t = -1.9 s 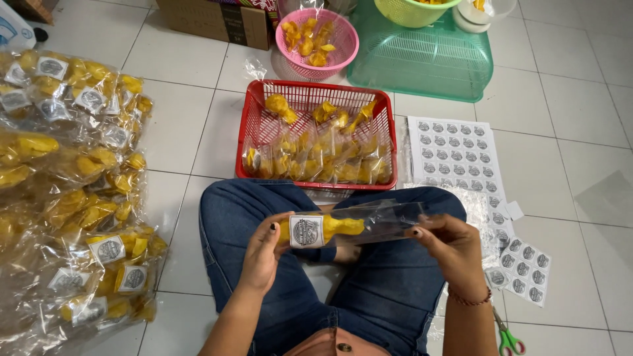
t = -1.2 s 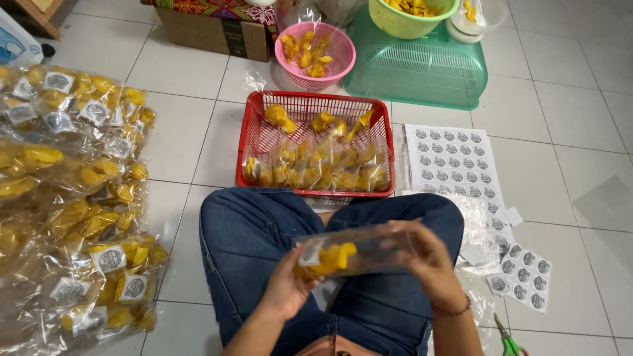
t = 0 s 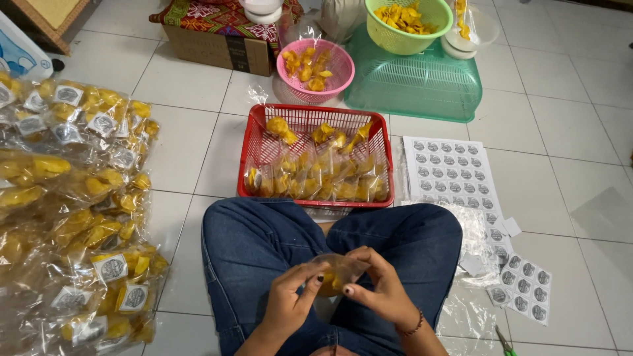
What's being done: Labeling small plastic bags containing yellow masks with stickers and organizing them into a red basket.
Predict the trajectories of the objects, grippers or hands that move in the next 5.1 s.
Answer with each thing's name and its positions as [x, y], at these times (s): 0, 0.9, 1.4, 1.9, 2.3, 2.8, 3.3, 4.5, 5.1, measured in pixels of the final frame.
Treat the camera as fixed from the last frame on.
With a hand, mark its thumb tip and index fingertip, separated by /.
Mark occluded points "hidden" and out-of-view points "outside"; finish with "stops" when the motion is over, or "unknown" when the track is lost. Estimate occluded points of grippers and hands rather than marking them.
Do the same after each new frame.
labeled clear bag of yellow pieces: [332, 277] [343, 313] [325, 293] [322, 288] [308, 270] [307, 201] [268, 158] [280, 161] [284, 158]
left hand: [321, 279]/[328, 266] [319, 291]/[325, 276] [312, 289]/[323, 277] [323, 294]/[325, 262] [307, 269]/[310, 253] [300, 222]/[293, 214] [265, 164]/[257, 155] [276, 163]/[271, 150] [287, 159]/[278, 158]
right hand: [344, 289]/[345, 265] [365, 275]/[357, 271] [336, 295]/[332, 256] [338, 286]/[331, 273] [322, 276]/[317, 254] [316, 213]/[318, 199] [324, 193]/[324, 180] [389, 186]/[391, 185] [387, 188]/[390, 188]

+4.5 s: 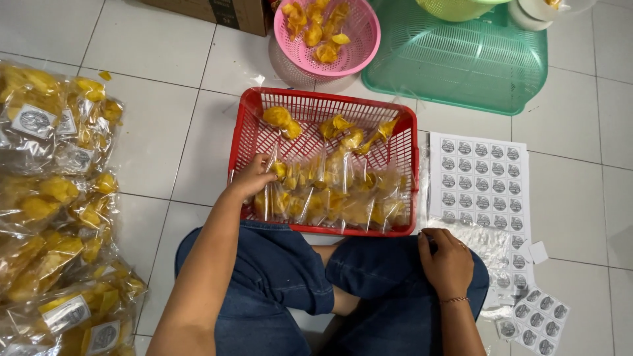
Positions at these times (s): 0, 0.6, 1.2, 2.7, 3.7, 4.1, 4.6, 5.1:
clear bag of yellow pieces: [335, 127] [335, 127] [335, 127] [366, 128] [342, 309] outside outside [281, 295]
left hand: [274, 178]/[267, 156] [289, 179]/[277, 168] [282, 183]/[266, 179] [277, 191]/[268, 182] outside/[313, 320] outside outside/[319, 355] [305, 349]/[297, 305]
right hand: [423, 238]/[426, 234] [420, 236]/[423, 235] [421, 239]/[421, 235] [394, 103]/[402, 76] outside/[430, 338] outside outside [559, 306]/[555, 335]

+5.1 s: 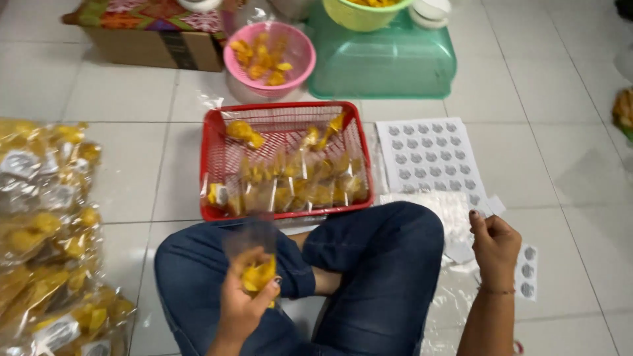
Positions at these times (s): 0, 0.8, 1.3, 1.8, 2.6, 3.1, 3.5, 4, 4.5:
clear bag of yellow pieces: [254, 262] [262, 250] [246, 239] [240, 249] [226, 249] [247, 255] [267, 249] [303, 256] [296, 259]
square white logo label: hidden hidden hidden hidden [455, 222] [434, 217] [428, 208] [355, 173] [332, 219]
left hand: [273, 288]/[260, 253] [277, 267]/[278, 235] [281, 285]/[262, 249] [256, 294]/[244, 249] [244, 310]/[229, 256] [249, 305]/[233, 267] [251, 300]/[239, 259] [270, 309]/[269, 264] [265, 308]/[266, 263]
right hand: [475, 214]/[478, 239] [444, 241]/[444, 238] [436, 243]/[436, 238] [437, 244]/[435, 237] [465, 221]/[466, 217] [433, 220]/[443, 208] [436, 204]/[436, 198] [369, 178]/[373, 161] [346, 216]/[338, 204]

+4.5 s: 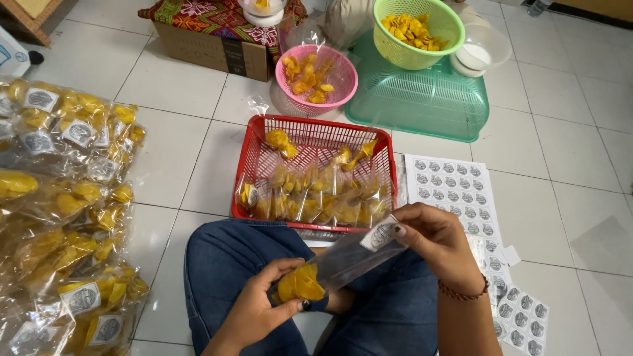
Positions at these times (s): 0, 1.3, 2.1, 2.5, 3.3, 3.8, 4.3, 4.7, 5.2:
clear bag of yellow pieces: [331, 267] [327, 275] [328, 293] [326, 272] [325, 274] [323, 274] [322, 266] [323, 244] [324, 239]
square white logo label: [382, 233] [379, 261] [361, 294] [358, 272] [349, 272] [343, 275] [338, 267] [344, 244] [348, 239]
left hand: [298, 307]/[304, 265] [295, 308]/[301, 270] [297, 322]/[300, 270] [268, 286]/[272, 244] [285, 294]/[281, 257] [284, 297]/[282, 259] [283, 287]/[281, 249] [288, 261]/[277, 217] [298, 256]/[278, 210]
right hand: [397, 233]/[391, 221] [399, 244]/[382, 251] [380, 304]/[362, 299] [393, 271]/[378, 254] [368, 276]/[363, 266] [360, 277]/[363, 272] [354, 272]/[357, 265] [367, 245]/[363, 236] [367, 240]/[361, 233]

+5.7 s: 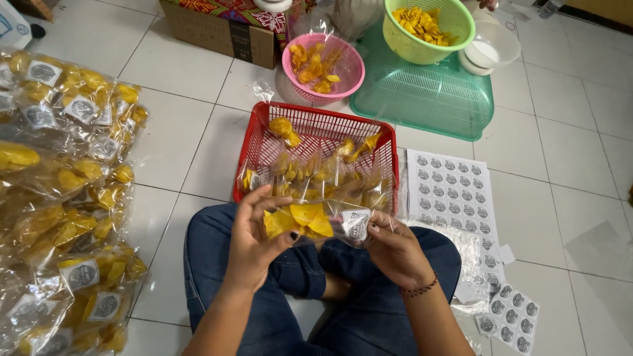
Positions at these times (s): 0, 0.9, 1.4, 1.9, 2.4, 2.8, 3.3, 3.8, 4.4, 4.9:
clear bag of yellow pieces: [324, 222] [321, 233] [323, 235] [322, 239] [321, 240] [320, 244] stops
square white logo label: [355, 224] [346, 236] [348, 239] [349, 242] [342, 242] [340, 248] [338, 249] [332, 249] stops
left hand: [299, 233]/[271, 185] [297, 244]/[276, 209] [298, 245]/[278, 214] [301, 245]/[280, 223] [301, 246]/[280, 226] [302, 251]/[281, 228] [304, 252]/[286, 234] [306, 251]/[286, 234] [295, 249]/[294, 237] [300, 252]/[295, 237]
right hand: [369, 225]/[366, 219] [372, 244]/[359, 226] [365, 242]/[353, 230] [355, 240]/[347, 225] [353, 242]/[351, 230] [357, 247]/[350, 231] [358, 246]/[352, 233] [351, 253]/[354, 229] [353, 248]/[356, 228] [349, 246]/[355, 222]

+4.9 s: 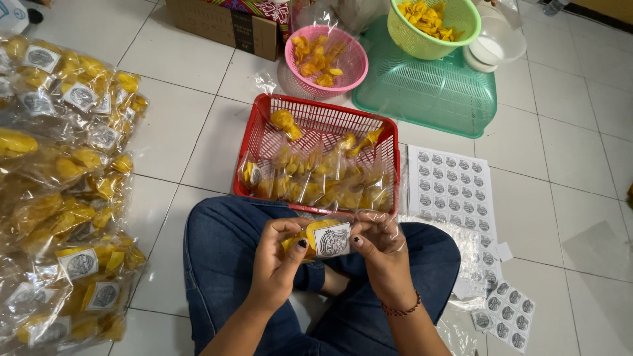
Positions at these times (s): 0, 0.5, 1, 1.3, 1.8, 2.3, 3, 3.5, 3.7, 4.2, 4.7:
clear bag of yellow pieces: [329, 238] [332, 238] [327, 237] [327, 239] [321, 240] [278, 236] [344, 287] [346, 260] [347, 253] [348, 262] [344, 274]
square white logo label: [333, 240] [336, 240] [326, 237] [326, 242] [281, 241] [250, 241] hidden hidden hidden hidden hidden
left hand: [304, 245]/[300, 230] [310, 248]/[307, 232] [295, 239]/[299, 220] [298, 244]/[303, 227] [254, 229]/[261, 222] [237, 233]/[246, 226] [320, 278]/[330, 274] [336, 270]/[327, 241] [334, 258]/[340, 244] [337, 256]/[339, 252] [335, 268]/[342, 258]
right hand: [353, 241]/[359, 216] [356, 237]/[363, 213] [349, 235]/[355, 215] [342, 239]/[351, 220] [385, 252]/[384, 251] [449, 235]/[445, 253] [384, 272]/[383, 276] [374, 248]/[366, 247] [365, 247]/[358, 246] [364, 253]/[361, 249] [337, 292]/[329, 265]

